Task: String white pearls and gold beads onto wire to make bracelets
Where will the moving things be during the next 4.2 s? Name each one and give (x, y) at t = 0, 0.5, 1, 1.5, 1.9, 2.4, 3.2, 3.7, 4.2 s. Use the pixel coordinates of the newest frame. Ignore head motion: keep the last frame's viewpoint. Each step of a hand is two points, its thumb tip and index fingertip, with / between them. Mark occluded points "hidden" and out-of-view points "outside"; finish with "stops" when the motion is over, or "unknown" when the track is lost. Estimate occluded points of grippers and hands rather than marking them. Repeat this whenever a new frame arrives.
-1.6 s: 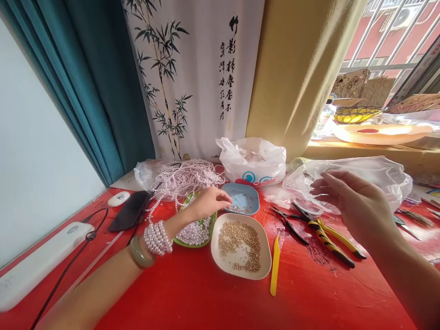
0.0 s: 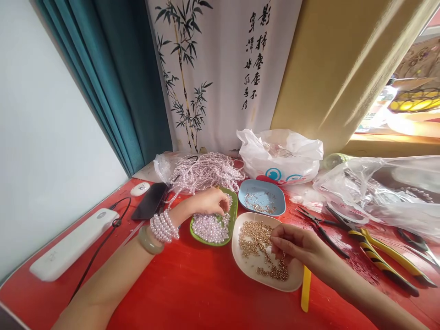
thin beading wire: (268, 233) (268, 234) (268, 234) (274, 231) (276, 232) (274, 232) (273, 227) (252, 192) (267, 201)
left hand: (222, 214)/(228, 214) (228, 217)/(232, 217) (234, 213)/(236, 214) (271, 229)/(265, 225) (271, 231)/(266, 226) (272, 235)/(268, 230) (271, 223)/(269, 223) (217, 156)/(215, 156) (210, 156)/(210, 151)
right hand: (270, 238)/(275, 249) (270, 238)/(274, 247) (272, 238)/(275, 248) (277, 237)/(280, 250) (278, 239)/(282, 251) (276, 240)/(279, 251) (273, 235)/(272, 242) (290, 224)/(287, 230) (292, 220)/(289, 227)

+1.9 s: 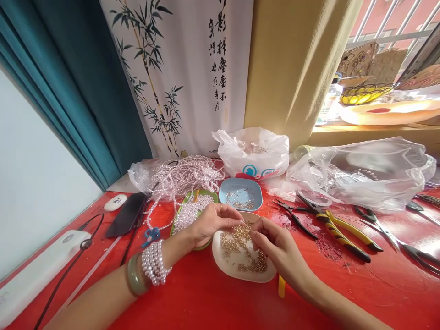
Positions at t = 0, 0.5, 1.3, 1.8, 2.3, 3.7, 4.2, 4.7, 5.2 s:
thin beading wire: (250, 225) (249, 226) (246, 221) (224, 190) (238, 197) (250, 222) (251, 222) (250, 224) (264, 214)
left hand: (245, 225)/(241, 221) (246, 229)/(244, 225) (243, 217)/(242, 218) (186, 159)/(184, 159) (182, 160)/(181, 154) (250, 224)/(249, 221) (250, 227)/(250, 223) (260, 243)/(263, 240) (256, 240)/(258, 238)
right hand: (252, 232)/(256, 243) (251, 233)/(254, 243) (247, 229)/(247, 235) (261, 216)/(259, 222) (261, 212)/(260, 219) (251, 227)/(253, 241) (249, 226)/(250, 234) (254, 225)/(254, 231) (278, 197)/(275, 201)

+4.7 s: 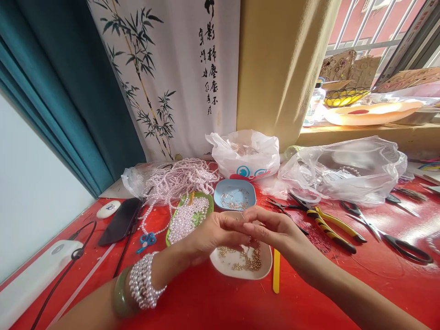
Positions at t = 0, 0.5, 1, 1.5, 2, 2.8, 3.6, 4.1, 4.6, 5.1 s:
thin beading wire: (243, 223) (256, 213) (303, 171) (321, 159) (307, 164) (259, 221) (249, 259) (249, 266) (243, 252) (250, 211)
left hand: (253, 240)/(256, 237) (249, 238)/(251, 236) (233, 203)/(234, 202) (234, 192)/(236, 192) (234, 197)/(237, 196) (226, 218)/(230, 219) (222, 227)/(230, 232) (229, 237)/(230, 236) (219, 218)/(225, 222) (223, 228)/(228, 234)
right hand: (246, 222)/(247, 229) (269, 195)/(266, 200) (321, 167)/(322, 163) (340, 155)/(338, 153) (321, 167)/(320, 160) (258, 224)/(265, 231) (249, 267)/(257, 271) (249, 279)/(256, 276) (245, 256)/(252, 260) (254, 211)/(255, 219)

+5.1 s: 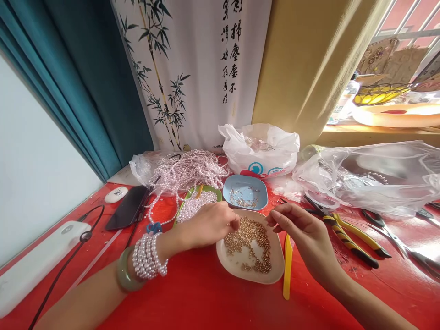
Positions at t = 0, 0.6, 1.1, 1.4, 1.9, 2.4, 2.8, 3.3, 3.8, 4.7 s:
thin beading wire: (265, 213) (257, 221) (254, 225) stops
left hand: (232, 227)/(237, 233) (233, 228)/(233, 234) (237, 227)/(233, 236) (239, 225)/(240, 228) (253, 226)/(250, 222) (254, 228)/(248, 223) (253, 226)/(248, 224) stops
right hand: (271, 214)/(271, 222) (262, 222)/(263, 231) (257, 228)/(260, 236) (256, 227)/(258, 236) (256, 234)/(259, 244) (255, 234)/(258, 245) stops

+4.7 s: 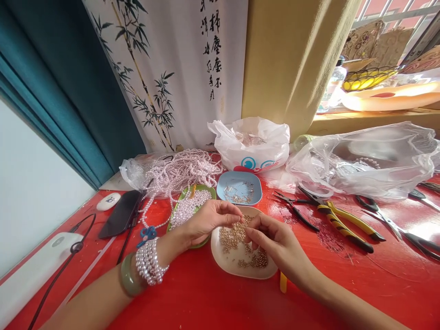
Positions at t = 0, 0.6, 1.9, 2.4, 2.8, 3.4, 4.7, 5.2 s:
thin beading wire: (245, 224) (244, 223) (246, 220) (244, 218) (252, 208) (261, 204) (255, 209) (254, 211)
left hand: (244, 220)/(242, 219) (243, 222)/(243, 218) (204, 204)/(207, 206) (202, 208)/(204, 211) (223, 223)/(229, 226) (239, 241)/(243, 236) (234, 236)/(238, 237) (233, 235)/(236, 237)
right hand: (246, 228)/(249, 239) (246, 227)/(248, 238) (250, 220)/(251, 222) (249, 221)/(251, 225) (259, 209)/(258, 213) (268, 202)/(268, 205) (260, 210)/(260, 213) (258, 212)/(259, 214)

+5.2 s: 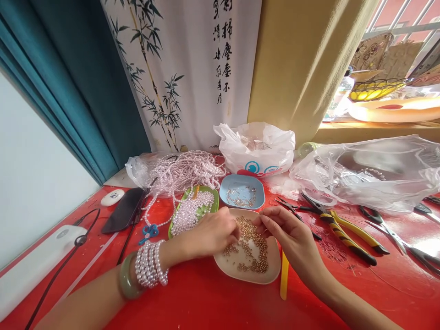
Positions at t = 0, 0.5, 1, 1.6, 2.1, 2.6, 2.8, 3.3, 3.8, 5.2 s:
thin beading wire: (257, 215) (256, 217) (257, 217) (265, 184) (252, 160) (246, 157) (243, 162) (243, 189) (241, 203) (241, 211)
left hand: (235, 238)/(237, 240) (237, 244)/(239, 242) (240, 229)/(240, 230) (238, 219)/(237, 221) (231, 213)/(234, 215) (234, 206)/(237, 192) (236, 202)/(240, 195) (238, 198)/(243, 196) (240, 200)/(241, 197) (242, 209)/(242, 206)
right hand: (262, 217)/(262, 218) (261, 219)/(261, 221) (262, 220)/(260, 222) (270, 185)/(268, 189) (259, 149)/(257, 151) (261, 124)/(259, 129) (251, 115)/(248, 121) (253, 175)/(245, 177) (242, 210)/(241, 215) (243, 210)/(245, 213)

